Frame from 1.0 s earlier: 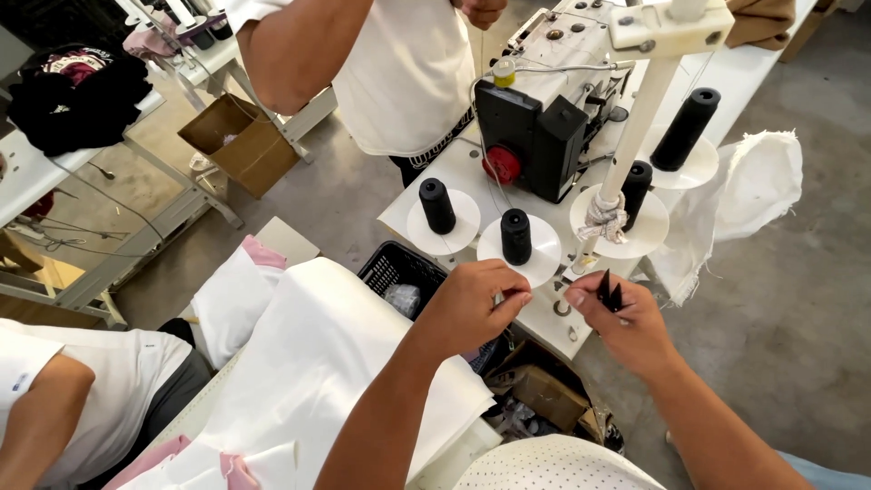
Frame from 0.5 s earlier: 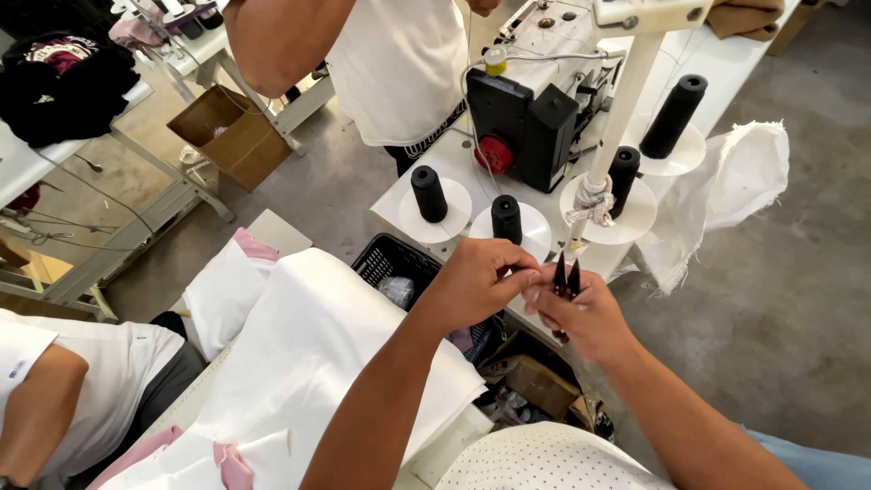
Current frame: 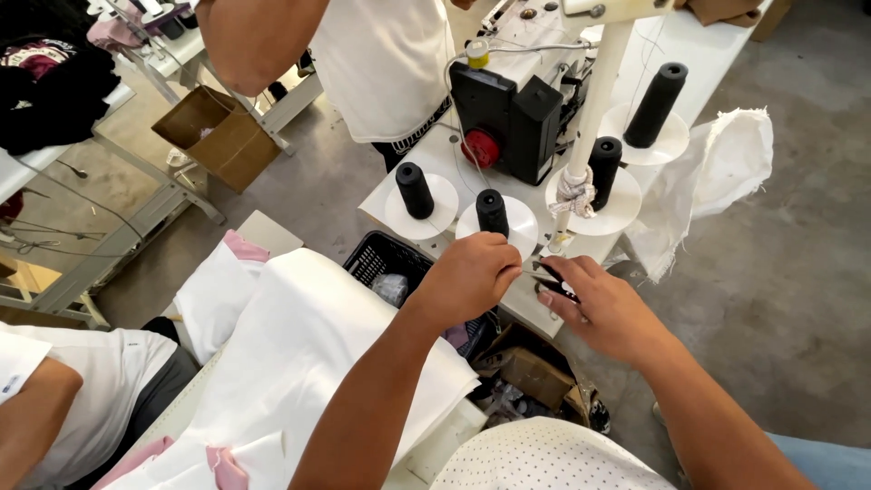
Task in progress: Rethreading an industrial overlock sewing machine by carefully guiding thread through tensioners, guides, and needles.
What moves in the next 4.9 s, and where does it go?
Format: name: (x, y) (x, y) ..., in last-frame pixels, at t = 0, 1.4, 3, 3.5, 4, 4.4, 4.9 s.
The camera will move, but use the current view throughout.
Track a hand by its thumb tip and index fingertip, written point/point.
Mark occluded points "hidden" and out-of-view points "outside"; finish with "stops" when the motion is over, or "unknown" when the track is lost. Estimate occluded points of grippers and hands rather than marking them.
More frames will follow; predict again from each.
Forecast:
black thread snips: (559, 284) (575, 296) (604, 322) (635, 345) (608, 351) (529, 327) (450, 360)
thin sewing thread: (531, 272) hidden hidden hidden hidden hidden (401, 417)
left hand: (517, 267)/(513, 274) outside unknown
right hand: (546, 296)/(549, 264) (546, 317)/(534, 287) (579, 327)/(575, 311) (603, 347)/(601, 338) (582, 362)/(580, 349) (508, 337)/(497, 325) (456, 351)/(425, 365)

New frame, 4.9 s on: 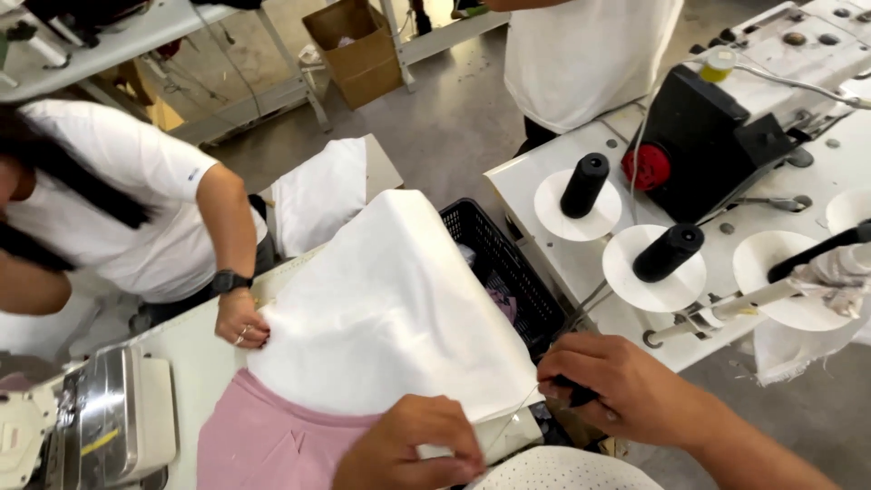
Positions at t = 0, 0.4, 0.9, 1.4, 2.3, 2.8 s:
black thread snips: (577, 389) (609, 349) (620, 365) (649, 298) (647, 283) (702, 255)
thin sewing thread: (509, 422) (505, 385) (544, 313) (580, 281) hidden hidden
left hand: (482, 447)/(479, 457) (559, 392)/(564, 357) (485, 260)/(515, 258) (563, 302)/(571, 286) (548, 304)/(543, 315) (710, 30)/(680, 72)
right hand: (585, 382)/(549, 381) (612, 353)/(582, 349) (595, 363)/(592, 359) (599, 302)/(585, 286) (592, 268)/(625, 307) (648, 251)/(641, 234)

